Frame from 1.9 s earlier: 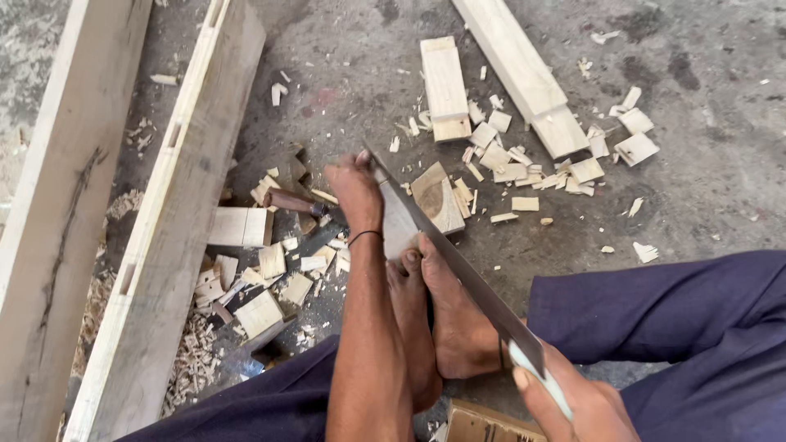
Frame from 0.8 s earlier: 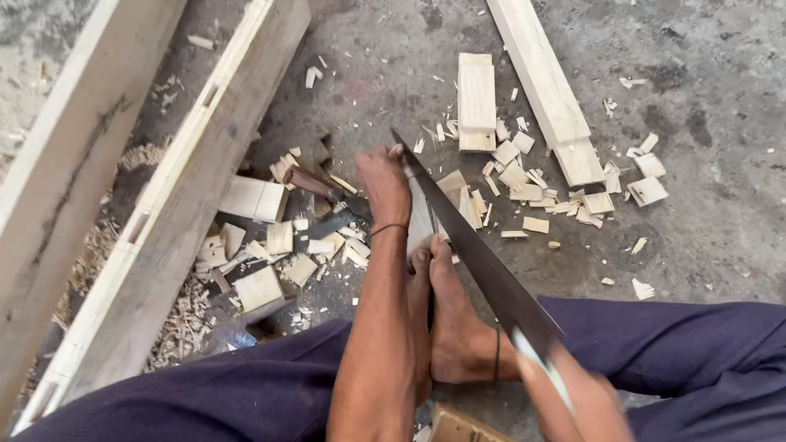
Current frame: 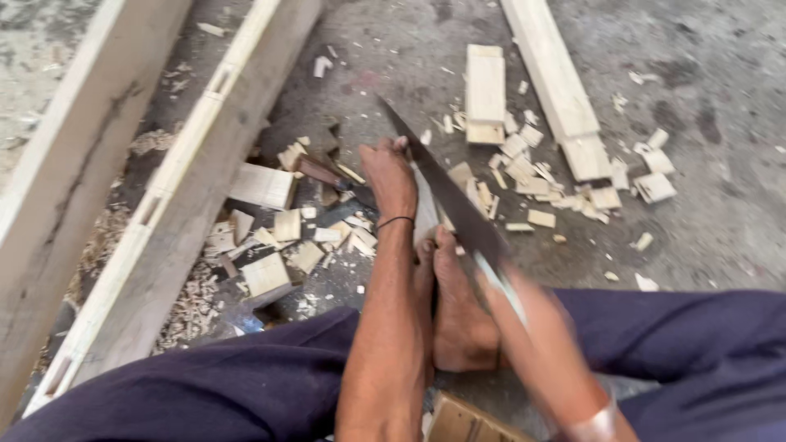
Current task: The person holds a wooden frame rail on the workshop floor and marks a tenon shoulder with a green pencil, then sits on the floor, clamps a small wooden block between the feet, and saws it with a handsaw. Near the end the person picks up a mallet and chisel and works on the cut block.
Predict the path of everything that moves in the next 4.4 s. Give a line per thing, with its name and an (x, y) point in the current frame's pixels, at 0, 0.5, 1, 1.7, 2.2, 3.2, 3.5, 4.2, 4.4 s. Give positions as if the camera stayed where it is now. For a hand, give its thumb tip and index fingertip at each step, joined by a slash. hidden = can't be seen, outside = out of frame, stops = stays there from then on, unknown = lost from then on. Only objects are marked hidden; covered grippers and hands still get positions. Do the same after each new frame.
handsaw with white handle: (452, 203) (462, 200) (477, 228) (445, 180) (447, 186) (533, 261) (508, 250) (499, 238) (579, 273)
right hand: (484, 282)/(484, 268) (500, 280)/(491, 258) (524, 304)/(512, 280) (479, 259)/(472, 249) (484, 270)/(480, 260) (594, 368)/(583, 325) (569, 362)/(557, 312) (561, 352)/(552, 306) (663, 390)/(650, 345)

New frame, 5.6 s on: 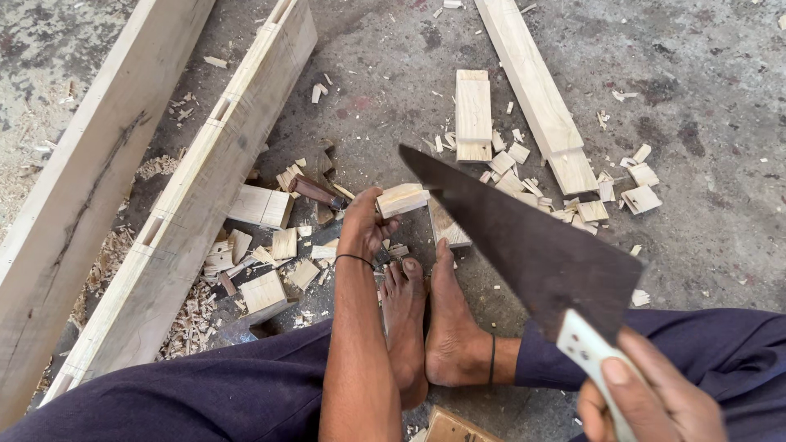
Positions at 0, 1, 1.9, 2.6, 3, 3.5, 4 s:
handsaw with white handle: (540, 258) (515, 279) (534, 278) (596, 257) (486, 245) (489, 243) (463, 249)
small wooden block with tenon: (402, 200) (427, 222) (397, 183) (413, 215) (410, 214) (413, 214) (415, 220)
left hand: (380, 189)/(387, 190) (427, 236)/(413, 210) (387, 169)/(376, 161) (411, 186)/(404, 170) (405, 173)/(402, 170) (405, 162)/(400, 170) (401, 157)/(395, 166)
right hand: (619, 368)/(610, 334) (565, 353)/(561, 324) (596, 364)/(583, 334) (659, 378)/(656, 360) (528, 364)/(525, 340) (519, 346)/(515, 335) (490, 338)/(486, 335)

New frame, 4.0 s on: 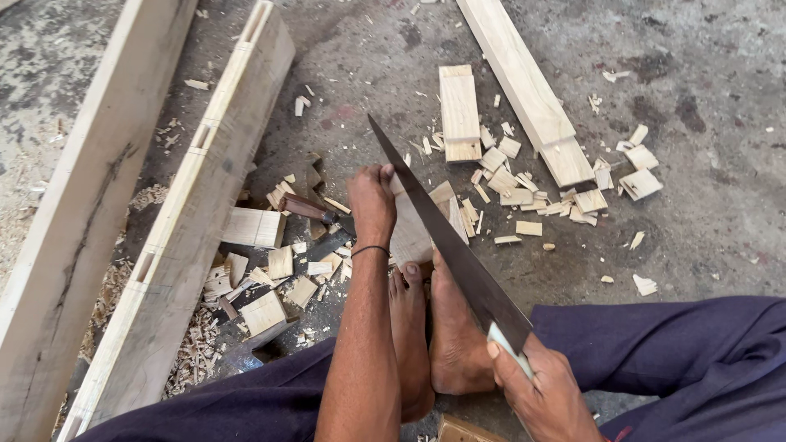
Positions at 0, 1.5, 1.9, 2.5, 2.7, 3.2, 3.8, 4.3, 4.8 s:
handsaw with white handle: (458, 255) (455, 243) (477, 269) (468, 255) (415, 183) (411, 183) (473, 240) (486, 270) (487, 265)
right hand: (492, 345)/(489, 341) (493, 321)/(494, 312) (511, 346)/(514, 331) (503, 341)/(512, 322) (447, 257)/(453, 253) (445, 258)/(448, 251) (525, 322)/(514, 293) (533, 331)/(527, 318) (535, 321)/(530, 315)

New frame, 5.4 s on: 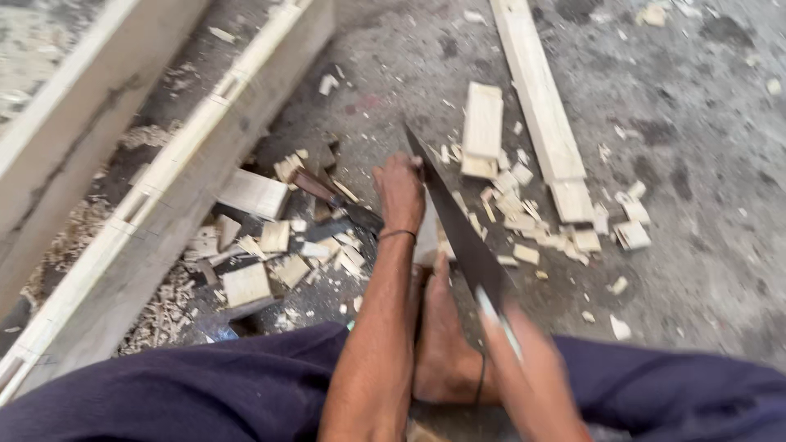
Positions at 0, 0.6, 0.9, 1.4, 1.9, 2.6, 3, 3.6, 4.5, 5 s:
handsaw with white handle: (459, 233) (453, 200) (528, 290) (476, 207) (491, 267) (470, 211) (496, 237) (556, 297) (529, 280) (537, 265)
small wooden block with tenon: (427, 231) (430, 232) (436, 231) (448, 222) (432, 231) (438, 232) (438, 235) (426, 225) (408, 213) (406, 215)
left hand: (417, 162)/(412, 171) (423, 164)/(417, 171) (425, 163)/(421, 165) (439, 164)/(431, 168) (426, 163)/(419, 167) (433, 164)/(425, 170) (429, 168)/(421, 173) (418, 162)/(409, 172) (399, 168)/(398, 164) (384, 167)/(390, 167)
right hand: (499, 307)/(492, 305) (478, 269)/(473, 274) (561, 394)/(559, 361) (524, 304)/(512, 294) (522, 364)/(516, 308) (514, 301)/(504, 270) (551, 334)/(536, 315) (628, 396)/(623, 342) (578, 393)/(569, 356) (587, 405)/(571, 385)

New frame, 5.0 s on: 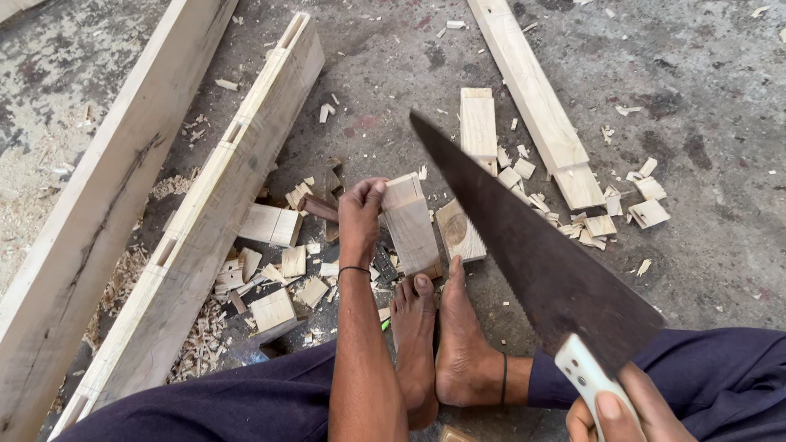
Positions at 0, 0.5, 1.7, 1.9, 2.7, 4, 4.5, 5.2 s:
handsaw with white handle: (547, 258) (453, 255) (425, 254) (428, 269) (404, 229) (404, 231) (410, 237) (482, 300)
left hand: (384, 184)/(390, 183) (371, 190)/(380, 193) (368, 190)/(370, 201) stops
right hand: (613, 394)/(598, 375) (499, 374)/(494, 369) (467, 330)/(467, 327) (469, 341)/(468, 318) (451, 313)/(457, 286) (441, 302)/(442, 280) (452, 313)/(449, 289) (530, 361)/(530, 342)

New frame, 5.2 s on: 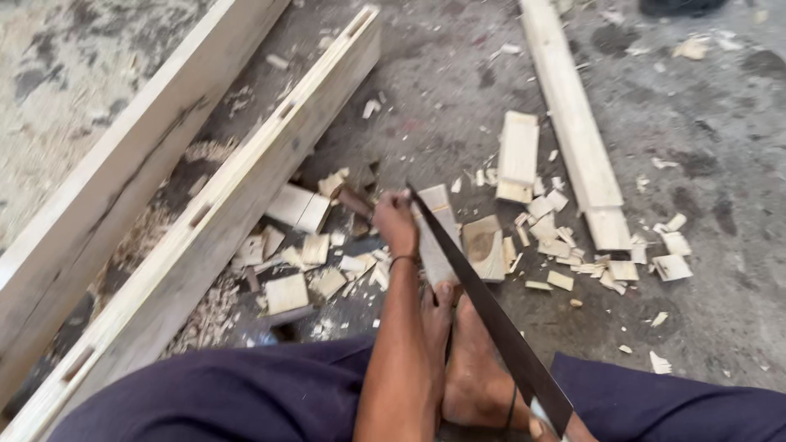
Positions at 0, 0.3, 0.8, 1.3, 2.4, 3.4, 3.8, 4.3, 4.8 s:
handsaw with white handle: (497, 322) (541, 297) (540, 314) (539, 281) (512, 282) (499, 307) (517, 282) (505, 294) (519, 309)
small wooden block with tenon: (437, 236) (441, 236) (449, 239) (479, 252) (441, 246) (441, 249) (458, 245) (449, 249) (448, 246)
left hand: (405, 188)/(403, 199) (412, 192)/(412, 197) (433, 208)/(428, 199) (507, 228)/(514, 191) (448, 186)/(439, 194) (430, 189)/(427, 199) (445, 190)/(439, 197) (441, 191)/(440, 194) (437, 185)/(433, 192)
right hand: (540, 391)/(540, 372) (559, 400)/(558, 379) (557, 411)/(557, 387) (548, 352)/(538, 365) (534, 382)/(530, 356) (529, 377)/(528, 344) (538, 363)/(536, 339) (535, 374)/(529, 362) (553, 378)/(543, 369)

